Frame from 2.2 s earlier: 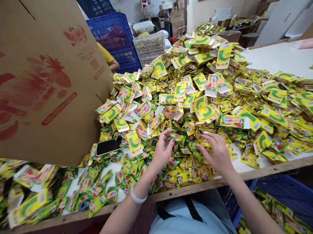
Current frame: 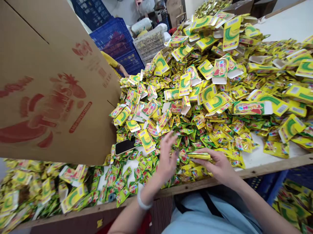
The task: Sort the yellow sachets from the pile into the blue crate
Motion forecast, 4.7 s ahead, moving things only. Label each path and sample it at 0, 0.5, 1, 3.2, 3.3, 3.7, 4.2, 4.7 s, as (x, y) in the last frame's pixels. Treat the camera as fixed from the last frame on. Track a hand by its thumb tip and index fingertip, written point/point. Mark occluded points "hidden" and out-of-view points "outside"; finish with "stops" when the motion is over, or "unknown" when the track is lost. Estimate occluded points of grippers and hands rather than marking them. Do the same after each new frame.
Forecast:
small yellow watermelon-print carton: (164, 120) (182, 146) (176, 159) hidden outside hidden hidden hidden
bunch of yellow and green sachets: (200, 156) (193, 157) (219, 173) hidden hidden hidden hidden hidden
bunch of yellow and green sachets: hidden hidden hidden hidden hidden (190, 146) (191, 148) (198, 143)
left hand: (177, 146)/(178, 134) (174, 152)/(176, 143) (188, 165)/(189, 160) (210, 156)/(202, 144) (207, 153)/(195, 145) (193, 149)/(191, 142) (195, 153)/(193, 149) (198, 145)/(200, 148)
right hand: (196, 160)/(193, 156) (203, 165)/(191, 162) (209, 175)/(201, 171) unknown

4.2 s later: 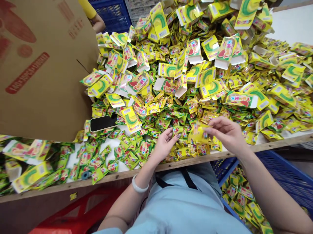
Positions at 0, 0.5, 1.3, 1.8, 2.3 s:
small yellow watermelon-print carton: (181, 85) (181, 85) (176, 114) (165, 130) (174, 148)
bunch of yellow and green sachets: (178, 131) (188, 126) (183, 127) (200, 122) hidden
left hand: (183, 137)/(180, 133) (188, 129)/(188, 132) (156, 119)/(159, 108) (173, 138)/(173, 136) (189, 164)/(181, 153)
right hand: (202, 128)/(205, 128) (190, 131)/(188, 118) (185, 130)/(179, 128) (198, 133)/(194, 127) (187, 144)/(179, 144)

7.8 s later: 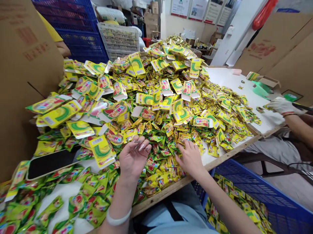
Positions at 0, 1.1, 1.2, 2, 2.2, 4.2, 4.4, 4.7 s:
small yellow watermelon-print carton: hidden hidden hidden hidden hidden (149, 114) (148, 119) (147, 125)
bunch of yellow and green sachets: hidden (170, 144) (171, 142) (173, 150) (174, 141) hidden hidden (164, 124)
left hand: (139, 144)/(133, 145) (172, 148)/(170, 141) (171, 147)/(169, 142) (174, 159)/(176, 144) (174, 167)/(170, 137) unknown
right hand: (177, 152)/(178, 146) (175, 141)/(175, 142) (180, 138)/(180, 141) (174, 156)/(182, 152) (176, 150)/(177, 145) (156, 130)/(149, 126) (159, 127)/(154, 122) (160, 128)/(156, 125)

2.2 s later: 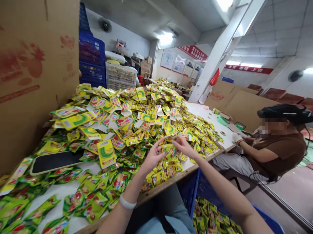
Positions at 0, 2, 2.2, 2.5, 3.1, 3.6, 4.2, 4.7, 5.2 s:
small yellow watermelon-print carton: hidden (152, 124) (151, 127) (150, 131) (147, 140) (154, 149) (156, 149) (163, 157) hidden
bunch of yellow and green sachets: (169, 140) hidden hidden (162, 131) (163, 131) (159, 140) hidden hidden hidden
right hand: (170, 144)/(170, 145) (157, 134)/(151, 132) (158, 133)/(154, 130) (160, 132)/(156, 131) (163, 132)/(164, 134) (160, 144)/(158, 143) (161, 146)/(162, 148) (164, 161)/(162, 164) (172, 132)/(176, 132)

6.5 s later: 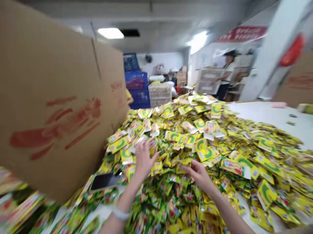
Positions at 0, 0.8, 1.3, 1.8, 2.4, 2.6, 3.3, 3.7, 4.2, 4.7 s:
small yellow watermelon-print carton: hidden (152, 163) (169, 178) (176, 188) (198, 196) (198, 196) (211, 188) (244, 168) hidden hidden
small yellow carton with green arc: hidden hidden (154, 186) (158, 186) (158, 186) (153, 180) (150, 175) stops
bunch of yellow and green sachets: (184, 166) (167, 175) (170, 164) hidden hidden hidden hidden hidden hidden hidden
bunch of yellow and green sachets: hidden hidden hidden hidden hidden hidden (171, 168) (177, 174) (176, 174) (173, 171)
left hand: (160, 151)/(153, 142) (162, 165)/(162, 157) (176, 187)/(177, 179) unknown
right hand: (183, 166)/(182, 167) (168, 174)/(165, 172) (172, 168)/(173, 167) (185, 182)/(183, 186) (235, 175)/(234, 176) (221, 178)/(225, 175) (221, 196)/(219, 182) (262, 174)/(253, 177) (190, 169)/(191, 162) (197, 171)/(198, 166)

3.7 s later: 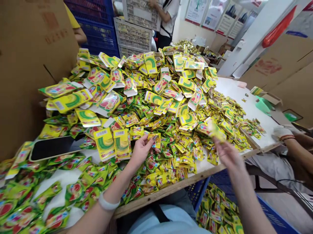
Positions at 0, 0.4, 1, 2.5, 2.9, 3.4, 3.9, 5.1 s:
small yellow carton with green arc: (122, 144) (122, 144) (122, 144) (122, 144) (122, 144) (127, 146) (172, 203) hidden
bunch of yellow and green sachets: (155, 140) (153, 140) (150, 137) (152, 137) (167, 145) (178, 153) (182, 180) hidden
left hand: (158, 137)/(155, 139) (157, 137)/(154, 139) (153, 135)/(149, 133) (154, 139)/(151, 131) (138, 156)/(148, 142) (128, 151)/(138, 138) (186, 213)/(177, 201) (160, 160)/(159, 146)
right hand: (226, 135)/(218, 137) (167, 134)/(168, 128) (173, 136)/(173, 131) (159, 142)/(157, 134) (167, 146)/(164, 146) (176, 158)/(174, 155) (182, 187)/(173, 183) (190, 149)/(189, 141)

